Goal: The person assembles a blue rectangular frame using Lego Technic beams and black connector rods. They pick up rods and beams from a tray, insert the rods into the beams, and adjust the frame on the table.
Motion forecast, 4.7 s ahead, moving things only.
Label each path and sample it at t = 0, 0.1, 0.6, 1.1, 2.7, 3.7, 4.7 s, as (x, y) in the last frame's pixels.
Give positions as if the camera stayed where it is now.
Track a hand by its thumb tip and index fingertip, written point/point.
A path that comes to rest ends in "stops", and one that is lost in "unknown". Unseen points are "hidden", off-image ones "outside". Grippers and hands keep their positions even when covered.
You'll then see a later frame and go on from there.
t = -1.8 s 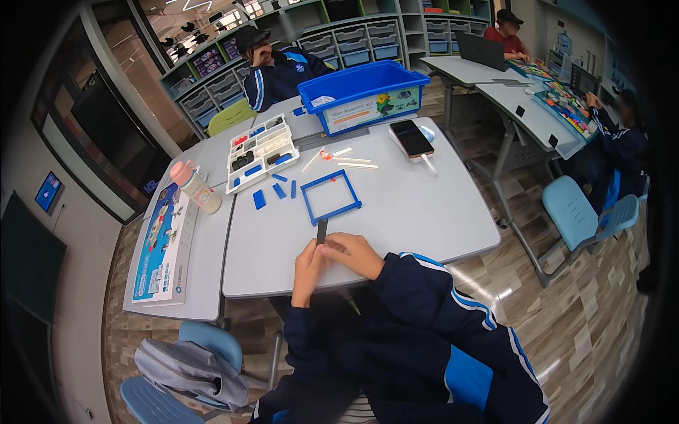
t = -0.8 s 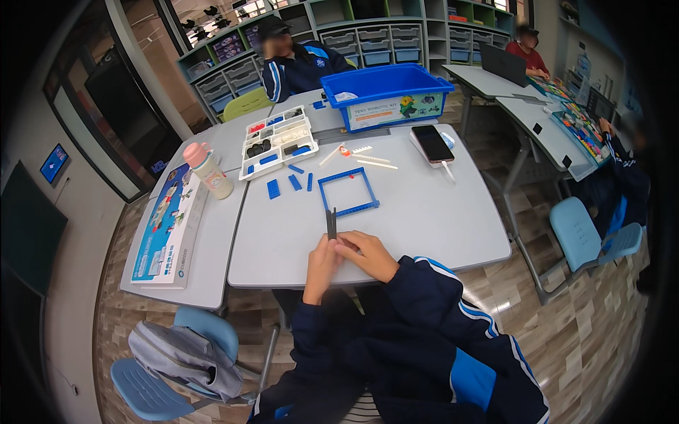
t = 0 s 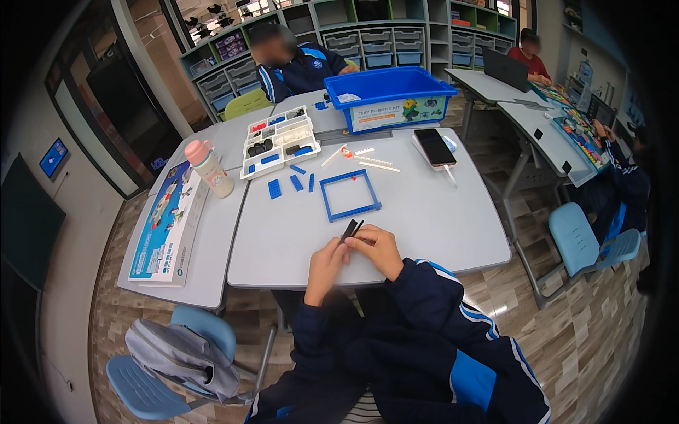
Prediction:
bunch of black rods: (350, 231) (351, 232) (354, 232) (357, 233) (356, 236) (385, 234) (383, 234)
left hand: (344, 242)/(347, 253) (344, 243)/(346, 253) (346, 243)/(349, 250) (349, 245)/(351, 249) (351, 247)/(357, 259) (377, 243)/(376, 257) (375, 244)/(373, 256)
right hand: (349, 242)/(349, 241) (350, 243)/(349, 242) (352, 242)/(353, 241) (356, 240)/(360, 245) (479, 408)/(408, 394) (550, 279)/(513, 214) (559, 318)/(537, 269)

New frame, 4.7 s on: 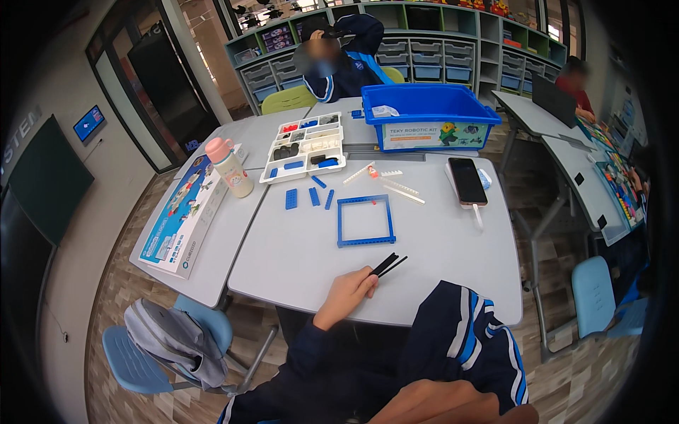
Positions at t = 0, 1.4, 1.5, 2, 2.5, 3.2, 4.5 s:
bunch of black rods: (385, 266) (256, 284) (204, 357) (262, 317) (325, 269) (361, 224) (358, 226)
left hand: (374, 276)/(370, 287) (271, 312)/(303, 317) (221, 390)/(261, 396) outside (340, 290)/(366, 294) (356, 236)/(379, 243) (363, 238)/(381, 242)
right hand: outside outside outside outside (384, 275)/(387, 243) (370, 213)/(369, 205) (414, 185)/(405, 173)

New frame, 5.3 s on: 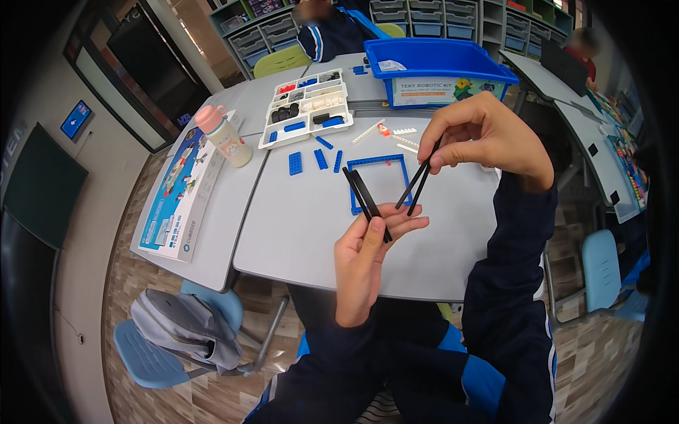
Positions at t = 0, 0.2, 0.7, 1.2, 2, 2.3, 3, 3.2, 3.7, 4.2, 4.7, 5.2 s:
bunch of black rods: (367, 205) (370, 206) (398, 213) (373, 209) (324, 205) (319, 208) (331, 182) (335, 179) (328, 183) (319, 181) stops
left hand: (376, 214)/(400, 208) (380, 216)/(403, 209) (398, 221)/(416, 214) (376, 216)/(391, 211) (320, 210)/(311, 199) (345, 228)/(316, 197) (334, 188)/(325, 166) (334, 184)/(335, 163) (323, 182)/(328, 166) (302, 176)/(304, 170) (300, 201)/(291, 195) (293, 196)/(290, 194)
right hand: (436, 170)/(425, 156) (434, 172)/(426, 161) (401, 198)/(399, 189) (370, 198)/(372, 195) (428, 249)/(402, 193) (441, 324)/(400, 261) (456, 395)/(414, 363) (496, 422)/(481, 423) (516, 421)/outside outside (522, 415)/outside (465, 393)/outside

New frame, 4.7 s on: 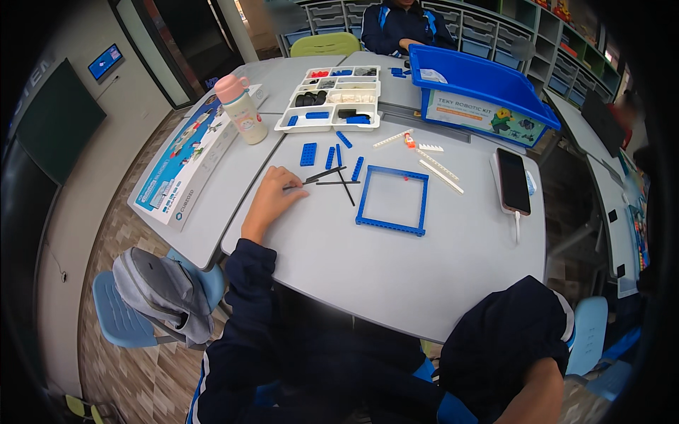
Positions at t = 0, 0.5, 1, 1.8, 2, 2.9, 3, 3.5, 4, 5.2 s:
single black rod: (293, 187) (297, 186) (314, 187) (345, 191) (352, 186) (341, 184) (341, 183) (342, 188) (339, 180) (412, 270)
left hand: (305, 194)/(297, 186) (299, 188)/(296, 184) (299, 182)/(296, 178) (355, 190)/(339, 190) (364, 187)/(345, 187) (337, 187)/(334, 182) (333, 184)/(332, 179) (337, 190)/(334, 184) (336, 182)/(330, 175) (420, 252)/(447, 263)
right hand: outside outside outside (354, 358)/(342, 296) (297, 393)/(286, 350) outside/(342, 417) outside/(343, 417) (411, 423)/(377, 406) (357, 358)/(361, 348) (407, 286)/(405, 292)

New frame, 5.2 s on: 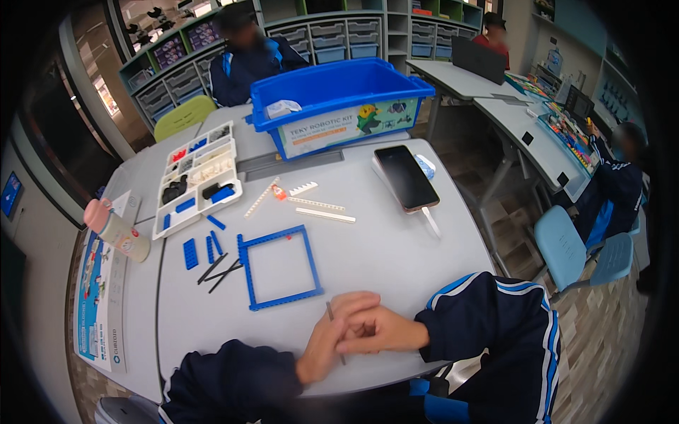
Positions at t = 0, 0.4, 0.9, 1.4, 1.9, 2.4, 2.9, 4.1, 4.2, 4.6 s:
single black rod: (336, 333) hidden hidden hidden hidden (348, 354) (323, 341) (327, 346) (327, 346) (319, 343)
left hand: (333, 315)/(371, 303) (358, 390)/(375, 351) (341, 362)/(343, 346) (341, 362)/(343, 346) (355, 381)/(358, 358) (357, 353)/(366, 315) (332, 334)/(353, 343) (193, 145)/(194, 144) stops
right hand: (342, 348)/(345, 351) (366, 378)/(358, 376) (369, 356)/(359, 356) (371, 357)/(359, 357) (369, 361)/(356, 361) (346, 363)/(346, 362) (311, 355)/(315, 373) (316, 361)/(321, 377) (315, 361)/(319, 375) (301, 358)/(311, 373)

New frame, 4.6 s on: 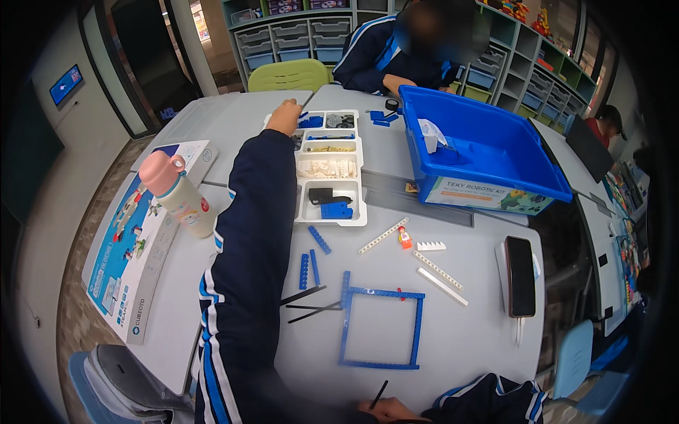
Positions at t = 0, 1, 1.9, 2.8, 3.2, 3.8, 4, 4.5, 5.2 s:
single black rod: (378, 396) (454, 355) (430, 342) (418, 350) (427, 352) (424, 344) (433, 337) (448, 333) (460, 342)
short blue beam: hidden (411, 351) (397, 353) (392, 359) (402, 360) (391, 330) (391, 330) (395, 321) hidden
left hand: (296, 114)/(300, 112) (398, 358)/(403, 351) (391, 358)/(392, 353) (395, 365)/(397, 356) (398, 366)/(400, 357) (399, 363)/(400, 356) (399, 361)/(397, 354) (394, 330)/(382, 323) (312, 122)/(306, 119)
right hand: (357, 407)/(356, 418) (429, 342)/(419, 342) (412, 334)/(418, 334) (409, 343)/(421, 343) (412, 343)/(425, 347) (408, 339)/(426, 339) (415, 332)/(427, 337) (427, 325)/(433, 335) (439, 335)/(438, 345)

